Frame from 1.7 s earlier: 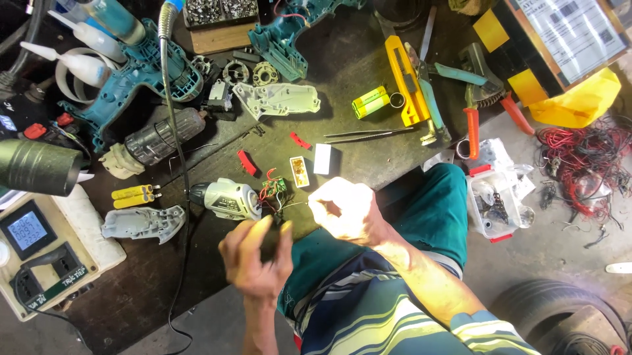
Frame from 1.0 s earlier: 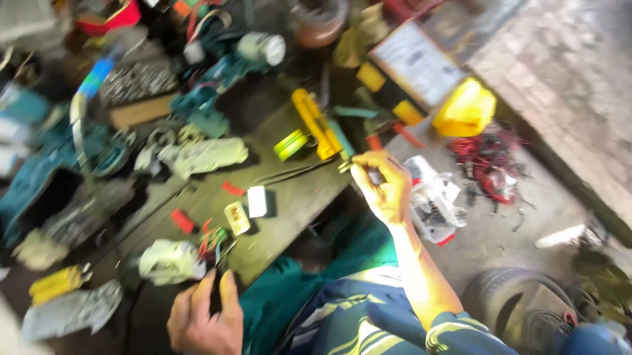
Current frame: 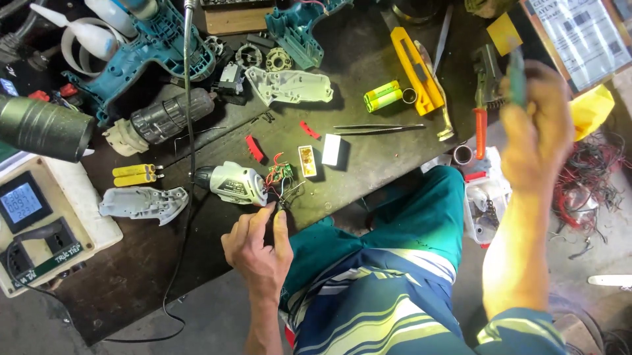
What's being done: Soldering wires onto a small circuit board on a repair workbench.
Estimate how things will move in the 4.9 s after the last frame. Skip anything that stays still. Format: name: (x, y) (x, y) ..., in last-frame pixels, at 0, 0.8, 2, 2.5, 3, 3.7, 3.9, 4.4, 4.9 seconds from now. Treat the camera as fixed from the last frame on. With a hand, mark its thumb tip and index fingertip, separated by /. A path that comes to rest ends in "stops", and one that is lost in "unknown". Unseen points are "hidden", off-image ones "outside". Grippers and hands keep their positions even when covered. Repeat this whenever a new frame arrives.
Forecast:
teal-handled wire cutters: (516, 79) (314, 212) (313, 212) (296, 207) (287, 202) (286, 202) (286, 202) (285, 203) (291, 202)
left hand: (281, 212)/(274, 207) (276, 217)/(270, 212) (273, 215)/(269, 210) (269, 219)/(267, 212) (269, 220)/(266, 212) (268, 220)/(266, 212) (269, 220)/(265, 212) stops
right hand: (501, 110)/(502, 97) (315, 228)/(308, 210) (316, 232)/(315, 200) (311, 196)/(299, 191) (311, 190)/(291, 192) (306, 195)/(289, 195) (304, 197)/(289, 198) (303, 201)/(290, 200) (307, 199)/(295, 196)

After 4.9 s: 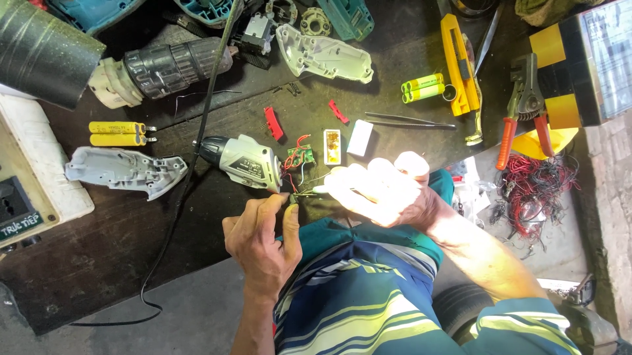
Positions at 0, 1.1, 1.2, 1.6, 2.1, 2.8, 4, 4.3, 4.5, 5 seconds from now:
teal-handled wire cutters: (323, 190) (326, 195) (327, 195) (328, 195) (400, 183) (363, 229) (332, 204) stops
right hand: (340, 189)/(327, 183) (340, 200)/(336, 186) (341, 199)/(336, 186) (335, 200)/(338, 177) (385, 192)/(405, 152) (359, 263)/(382, 250) (335, 222)/(344, 200) (334, 223)/(336, 200) (333, 220)/(344, 202) (334, 218)/(342, 192)

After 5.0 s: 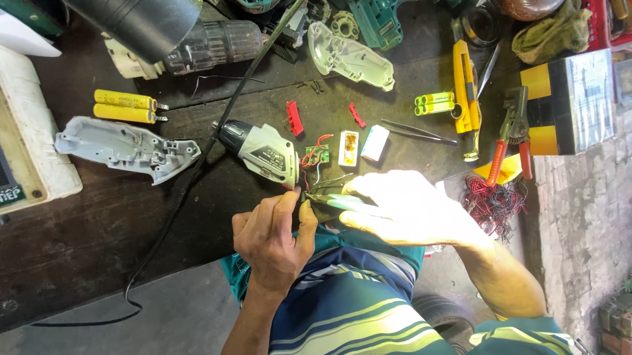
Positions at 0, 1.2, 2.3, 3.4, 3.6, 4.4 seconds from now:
right hand: (346, 220)/(351, 195) (337, 208)/(357, 189) (340, 215)/(346, 181) (332, 208)/(350, 188) (333, 210)/(349, 187) (337, 220)/(349, 183)

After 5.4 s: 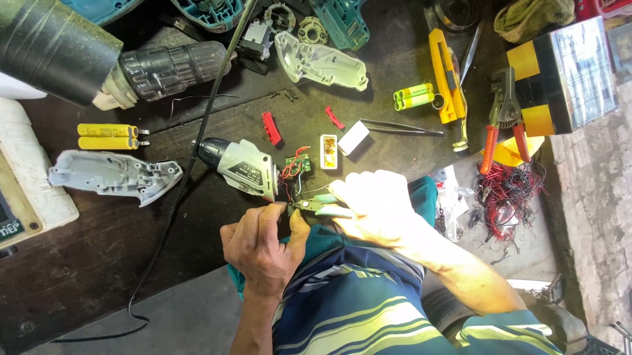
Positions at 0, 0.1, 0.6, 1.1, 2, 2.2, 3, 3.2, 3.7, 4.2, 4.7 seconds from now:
teal-handled wire cutters: (327, 205) (327, 206) (347, 188) (361, 189) (406, 158) stops
white electric screwdriver body with wired circuit board: (246, 167) (246, 167) (246, 167) (246, 167) (246, 167) (246, 167) (262, 168) (261, 166) (263, 166) (261, 166) (255, 171)
short thin black wire: hidden hidden hidden hidden hidden (303, 194) (322, 197) (325, 196) (326, 191) (330, 175) (343, 179)
left hand: (296, 211)/(281, 208) (297, 211)/(280, 209) (294, 213)/(282, 211) (294, 211)/(281, 209) (289, 216)/(285, 209) (286, 218)/(284, 210) (306, 194)/(310, 196) (305, 189)/(309, 192) (313, 191)/(312, 192) (311, 190)/(307, 188) (310, 188)/(305, 184)
right hand: (319, 208)/(341, 193) (319, 208)/(342, 195) (340, 187)/(359, 188) (351, 198)/(369, 176) (309, 199)/(318, 186) (300, 199)/(303, 192) (322, 198)/(324, 197) (324, 198)/(326, 198) (334, 201)/(337, 190) (340, 176)/(336, 173) (356, 194)/(351, 191)

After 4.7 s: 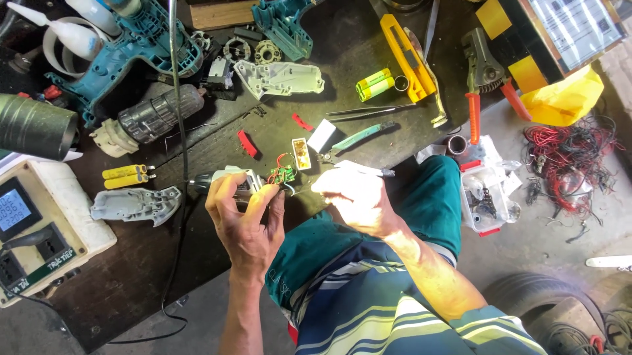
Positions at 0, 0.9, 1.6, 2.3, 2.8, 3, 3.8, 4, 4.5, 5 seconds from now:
white electric screwdriver body with wired circuit board: (232, 184) (231, 192) (229, 196) stops
left hand: (281, 191)/(276, 188) (271, 208)/(256, 199) (279, 206)/(274, 200) (250, 233)/(247, 228) (279, 228)/(264, 223) (281, 226)/(268, 221) stops
right hand: (321, 189)/(315, 187) (319, 183)/(316, 166) (330, 178)/(327, 166) (306, 204)/(308, 189) (309, 197)/(310, 189) (311, 194)/(311, 188) (317, 190)/(318, 185) (315, 192)/(317, 187) (314, 194)/(316, 186) (319, 186)/(322, 182)

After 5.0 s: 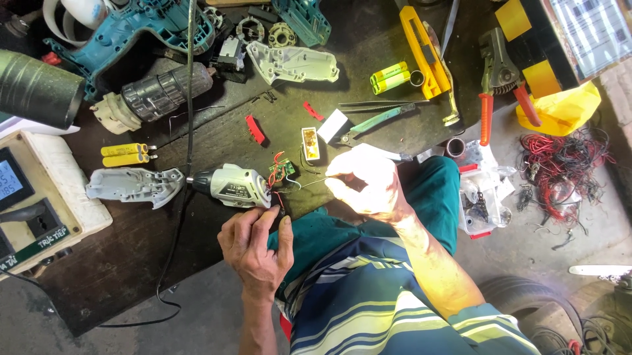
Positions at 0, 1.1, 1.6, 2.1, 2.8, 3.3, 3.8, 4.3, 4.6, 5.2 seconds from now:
orange-handled wire stripper: (501, 82) (501, 82) (501, 82) (501, 82) (501, 82) (501, 82) (501, 82) (501, 82) (501, 82) (518, 137)
left hand: (286, 217)/(276, 209) (268, 222)/(263, 221) (263, 219)/(256, 221) unknown
right hand: (328, 177)/(331, 173) (504, 84)/(509, 83) (549, 246)/(544, 266) (627, 247)/(612, 227) (436, 201)/(435, 207) (350, 253)/(350, 245) (382, 223)/(386, 216) (472, 152)/(479, 155) (470, 117)/(525, 84) (504, 171)/(509, 119)

